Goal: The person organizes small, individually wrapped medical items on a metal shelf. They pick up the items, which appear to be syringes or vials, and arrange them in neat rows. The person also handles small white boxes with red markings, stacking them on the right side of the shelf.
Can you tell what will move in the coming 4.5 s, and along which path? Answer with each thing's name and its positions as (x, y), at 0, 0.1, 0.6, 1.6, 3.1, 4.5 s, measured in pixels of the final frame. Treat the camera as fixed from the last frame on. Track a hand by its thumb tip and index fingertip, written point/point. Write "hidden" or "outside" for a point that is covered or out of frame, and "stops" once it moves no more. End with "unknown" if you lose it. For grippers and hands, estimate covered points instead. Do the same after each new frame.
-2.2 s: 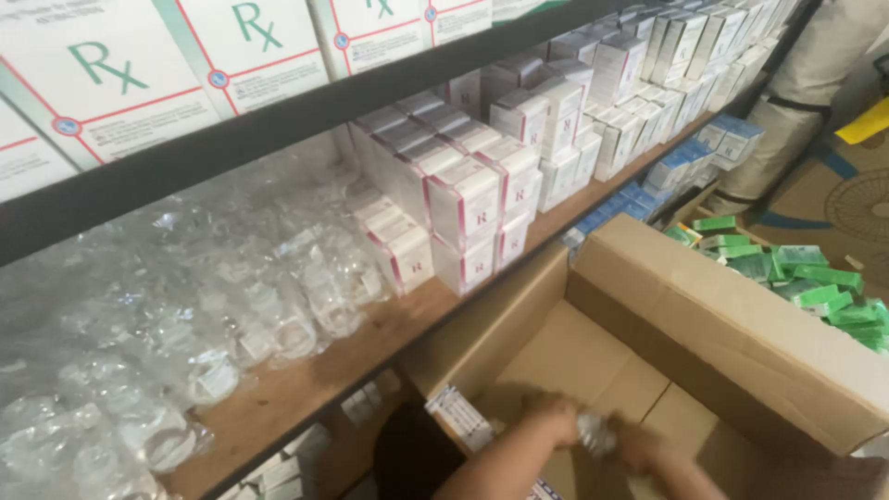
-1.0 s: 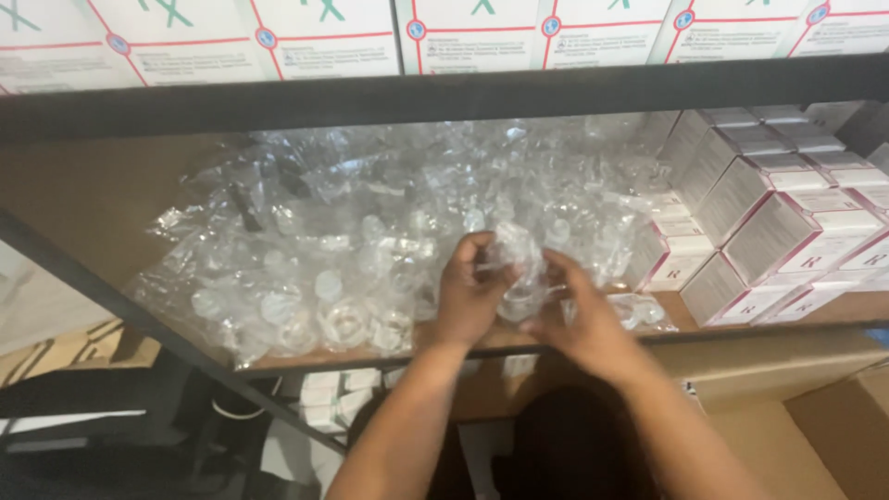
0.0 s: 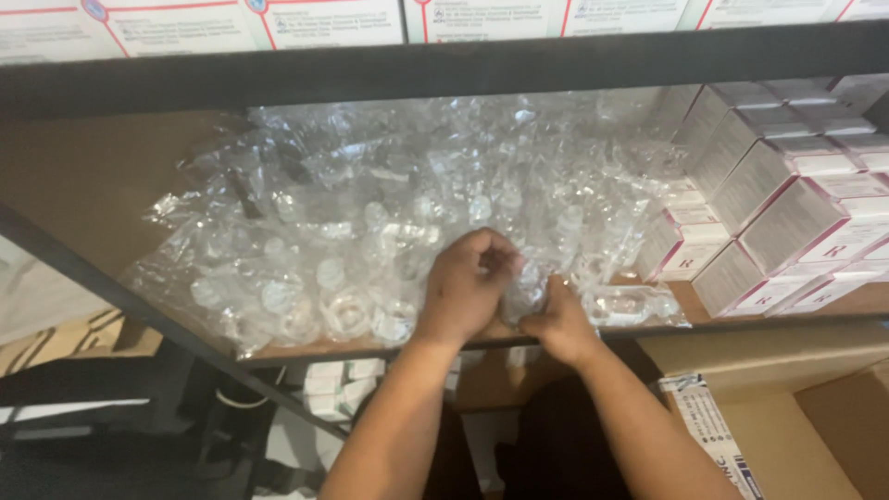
clear plastic-wrapped bottle: (525, 289) (525, 289) (524, 290) (524, 283) (529, 285) (516, 270)
left hand: (520, 260)/(510, 255) (514, 253)/(507, 251) (529, 249)/(505, 220) (522, 227)/(516, 221) (536, 257)/(534, 239) (515, 285)/(514, 268)
right hand: (526, 322)/(542, 292) (523, 323)/(540, 286) (524, 328)/(546, 268) (532, 328)/(532, 267) (534, 331)/(522, 271) (516, 326)/(522, 268)

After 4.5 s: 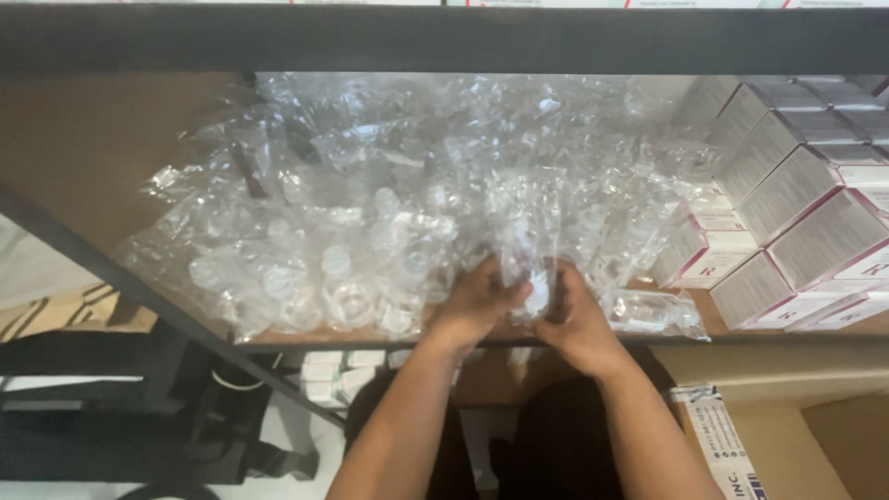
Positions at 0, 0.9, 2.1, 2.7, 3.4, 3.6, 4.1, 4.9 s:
clear plastic-wrapped bottle: (528, 268) (526, 266) (567, 263) (527, 266) (510, 259) (535, 259) (542, 267) (537, 282)
left hand: (527, 284)/(526, 266) (526, 291)/(523, 266) (531, 326)/(543, 274) (525, 293)/(524, 266) (506, 272)/(505, 246) (525, 282)/(511, 249) (535, 291)/(530, 265) (524, 234)/(528, 237)
right hand: (525, 327)/(535, 267) (542, 323)/(545, 277) (561, 287)/(562, 255) (537, 312)/(547, 294) (552, 312)/(556, 299) (534, 316)/(536, 263) (533, 310)/(541, 262) (520, 338)/(522, 285)

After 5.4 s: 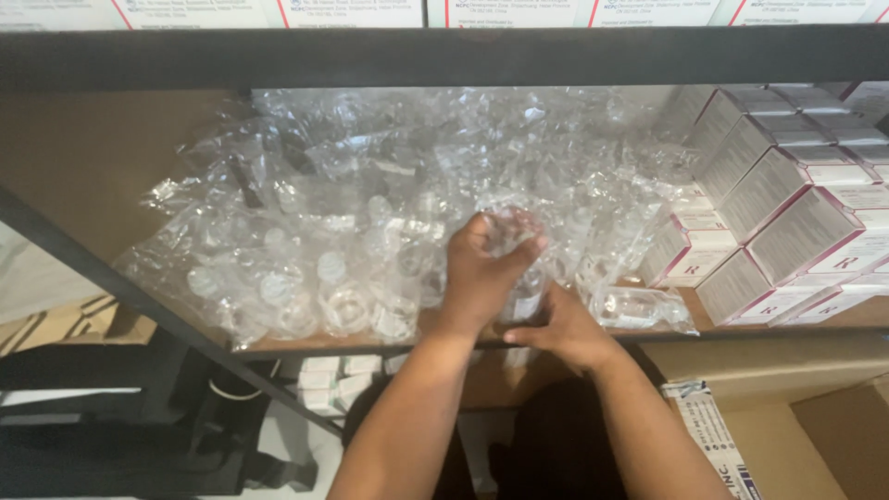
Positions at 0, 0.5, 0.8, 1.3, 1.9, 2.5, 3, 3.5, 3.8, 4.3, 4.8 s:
clear plastic-wrapped bottle: (524, 278) (526, 276) (548, 267) (548, 270) (549, 269) (525, 267) (513, 272) (514, 264) (525, 286) (514, 283) (523, 283)
left hand: (540, 242)/(528, 223) (542, 240)/(533, 214) (528, 315)/(507, 246) (511, 335)/(512, 284) (508, 338)/(516, 283) (510, 309)/(495, 296) (494, 289)/(493, 272) (512, 312)/(504, 271) (513, 317)/(517, 284) (518, 326)/(514, 283) (519, 326)/(515, 279)
right hand: (509, 334)/(513, 292) (511, 329)/(517, 292) (522, 311)/(531, 260) (526, 305)/(527, 268) (529, 304)/(534, 266) (530, 303)/(532, 259) (528, 311)/(531, 272) (523, 314)/(535, 263) (527, 274)/(533, 246) (535, 248)/(539, 238) (581, 186)/(588, 178)

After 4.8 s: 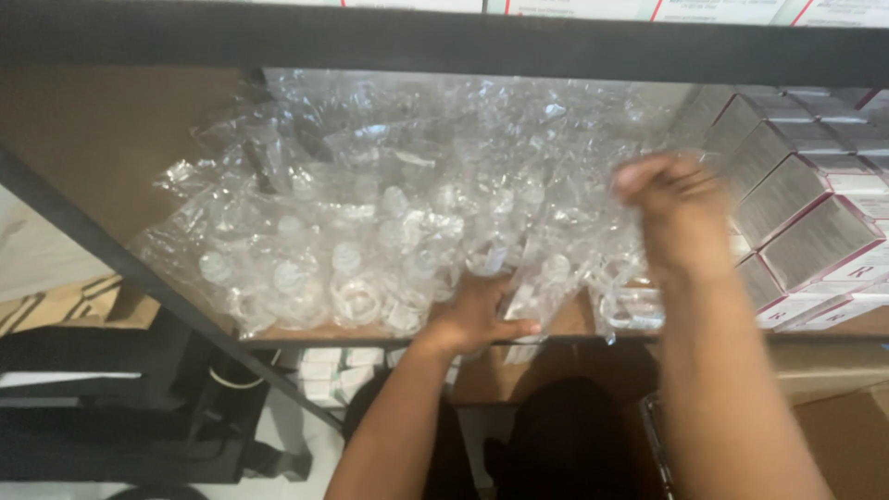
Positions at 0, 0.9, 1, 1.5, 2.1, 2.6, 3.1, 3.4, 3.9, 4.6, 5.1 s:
clear plastic-wrapped bottle: (545, 285) (547, 284) (548, 279) (548, 281) (516, 266) (513, 259) (524, 268) (553, 277) (534, 287) (537, 279) (525, 286)
left hand: (537, 329)/(533, 279) (539, 330)/(531, 293) (538, 326)/(526, 297) (536, 322)/(526, 292) (524, 300)/(514, 270) (517, 290)/(507, 256) (521, 296)/(517, 262) (520, 298)/(513, 264) (529, 312)/(511, 280) (518, 302)/(511, 271) (512, 295)/(511, 269)
right hand: (614, 186)/(622, 178) (598, 155)/(591, 163) (618, 147)/(609, 152) (609, 195)/(612, 197) (546, 310)/(561, 255) (527, 323)/(526, 288) (518, 334)/(525, 284) (524, 322)/(540, 272) (521, 344)/(554, 268) (513, 326)/(530, 301) (510, 334)/(524, 307)

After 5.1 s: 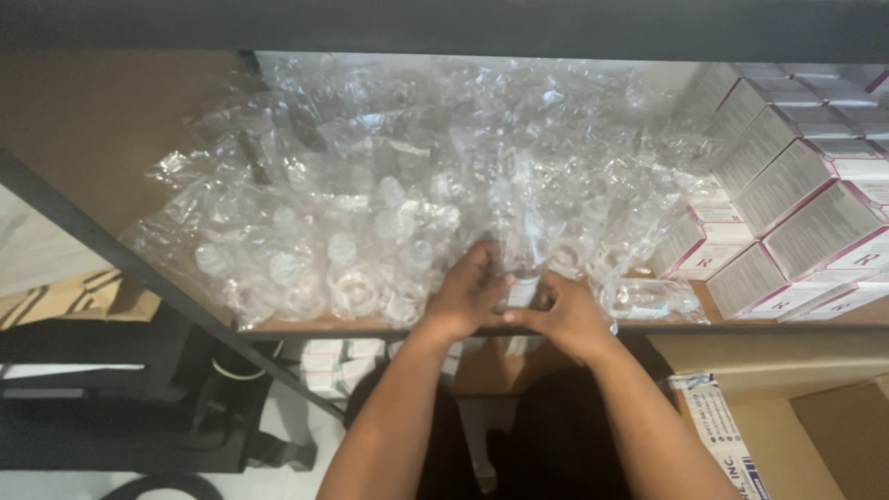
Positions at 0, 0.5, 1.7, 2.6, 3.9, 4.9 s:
clear plastic-wrapped bottle: (521, 267) (529, 257) (544, 231) stops
clear plastic-wrapped bottle: (654, 300) (654, 300) (654, 300) (640, 293) (594, 267) (612, 270)
left hand: (511, 279)/(510, 254) (523, 292)/(504, 242) (513, 278)/(502, 287) (520, 295)/(519, 291) (524, 270)/(524, 260) (531, 290)/(520, 291)
right hand: (509, 318)/(524, 292) (519, 306)/(539, 300) (520, 300)/(525, 292) (596, 293)/(590, 277) (651, 269)/(637, 249) (710, 233)/(687, 244)

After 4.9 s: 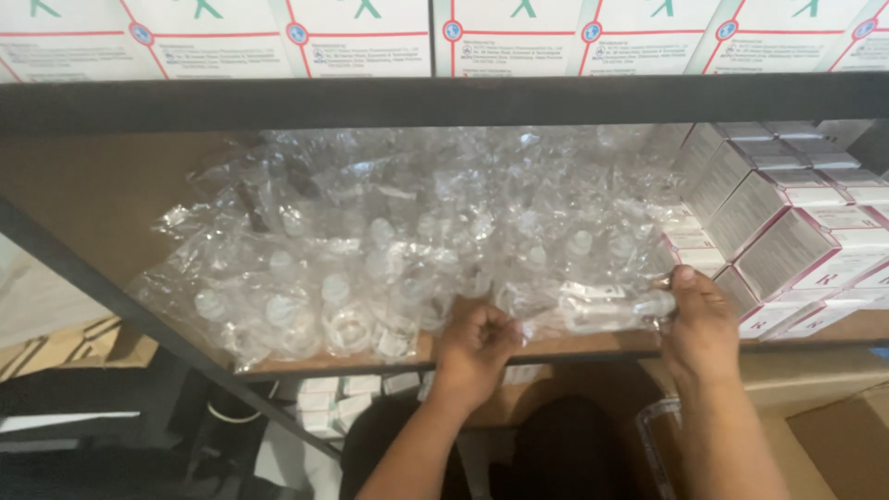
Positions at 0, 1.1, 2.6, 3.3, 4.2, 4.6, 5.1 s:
clear plastic-wrapped bottle: (594, 308) (557, 302) (546, 332) (547, 319) (530, 303) (526, 301) (524, 294)
left hand: (520, 329)/(510, 329) (548, 347)/(551, 306) (552, 348)/(548, 315) (520, 314)/(534, 291) (526, 320)/(521, 278) (529, 308)/(519, 284) (542, 321)/(528, 280)
right hand: (686, 268)/(666, 279) (600, 259)/(601, 261) (599, 314)/(564, 283) (557, 357)/(549, 300) (551, 300)/(544, 264) (544, 293)/(537, 276) (543, 298)/(545, 261)

